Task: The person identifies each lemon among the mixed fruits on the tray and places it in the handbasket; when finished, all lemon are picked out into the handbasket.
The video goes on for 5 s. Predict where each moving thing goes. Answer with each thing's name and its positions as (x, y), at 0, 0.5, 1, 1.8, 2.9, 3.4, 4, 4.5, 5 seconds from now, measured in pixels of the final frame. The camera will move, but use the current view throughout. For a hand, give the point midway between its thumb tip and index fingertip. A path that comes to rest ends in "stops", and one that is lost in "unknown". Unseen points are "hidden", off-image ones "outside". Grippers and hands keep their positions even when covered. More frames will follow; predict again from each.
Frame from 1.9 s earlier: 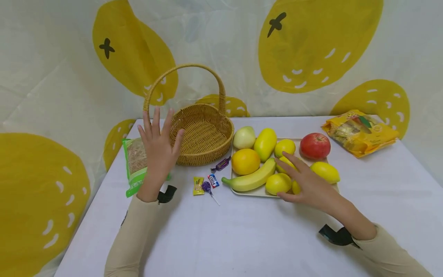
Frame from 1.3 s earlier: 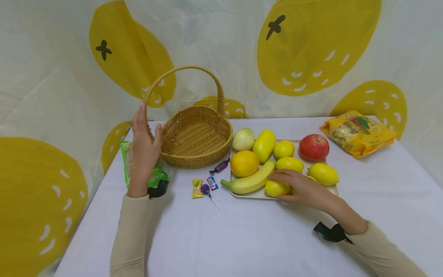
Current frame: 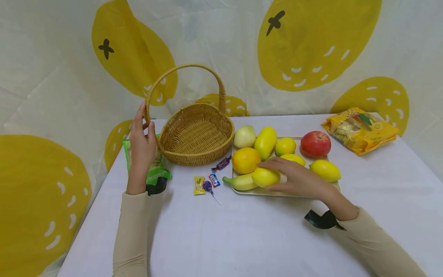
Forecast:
yellow lemon: (266, 176) (232, 167) (204, 152) (188, 147) stops
right hand: (267, 179) (233, 169) (204, 153) (191, 145) (204, 143) (241, 152) (285, 161) (286, 166) (283, 158)

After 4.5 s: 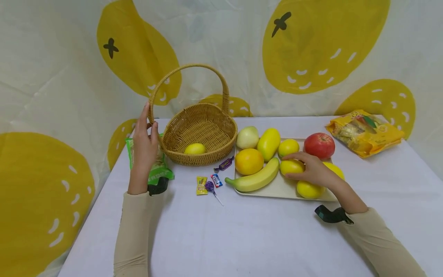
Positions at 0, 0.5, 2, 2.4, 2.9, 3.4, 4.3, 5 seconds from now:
yellow lemon: (292, 168) (289, 161) (206, 141) (207, 147) (208, 147) (212, 143) stops
right hand: (290, 168) (286, 159) (204, 138) (207, 146) (210, 145) (217, 146) (267, 148) (285, 148)

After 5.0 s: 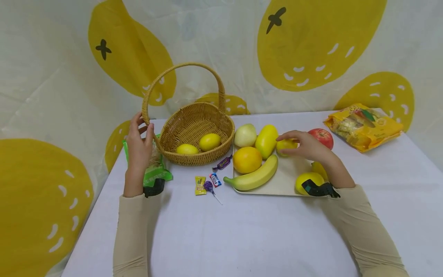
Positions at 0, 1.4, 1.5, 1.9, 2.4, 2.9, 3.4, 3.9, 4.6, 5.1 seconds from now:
yellow lemon: (286, 146) (287, 152) (284, 149) (264, 142) (223, 133) (206, 136) (204, 142) (200, 148) (204, 146) (204, 146)
right hand: (283, 146) (285, 149) (284, 147) (265, 138) (226, 129) (206, 133) (203, 142) (205, 146) (207, 152) (229, 163)

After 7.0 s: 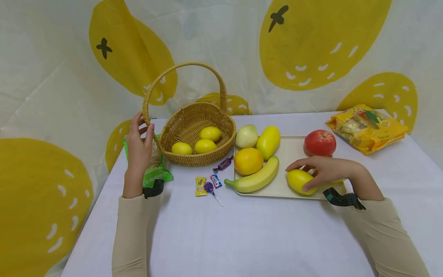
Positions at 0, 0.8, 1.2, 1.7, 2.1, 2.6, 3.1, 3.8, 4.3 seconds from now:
yellow lemon: (301, 182) (288, 179) (265, 161) (234, 139) (220, 131) (214, 144) stops
right hand: (301, 180) (288, 178) (266, 160) (234, 137) (219, 129) (219, 142) (220, 144) (243, 157) (281, 163)

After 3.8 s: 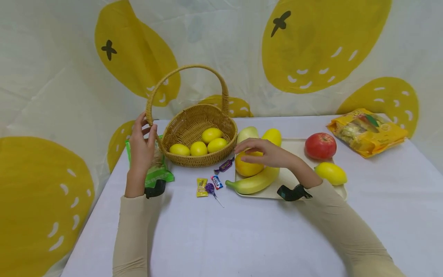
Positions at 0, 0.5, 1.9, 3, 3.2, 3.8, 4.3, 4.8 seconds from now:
yellow lemon: (331, 173) (331, 173) (323, 179) (273, 148) (257, 137) (231, 131) (226, 132) (225, 132)
right hand: (244, 158) (282, 164) (323, 178) (273, 146) (256, 136) (230, 128) (226, 129) (226, 129)

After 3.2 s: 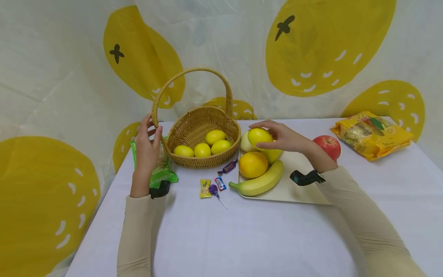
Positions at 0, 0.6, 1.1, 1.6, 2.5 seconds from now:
yellow lemon: (260, 138) (235, 132) (230, 133) (229, 133) (227, 141)
right hand: (259, 137) (234, 130) (230, 130) (229, 130) (236, 137)

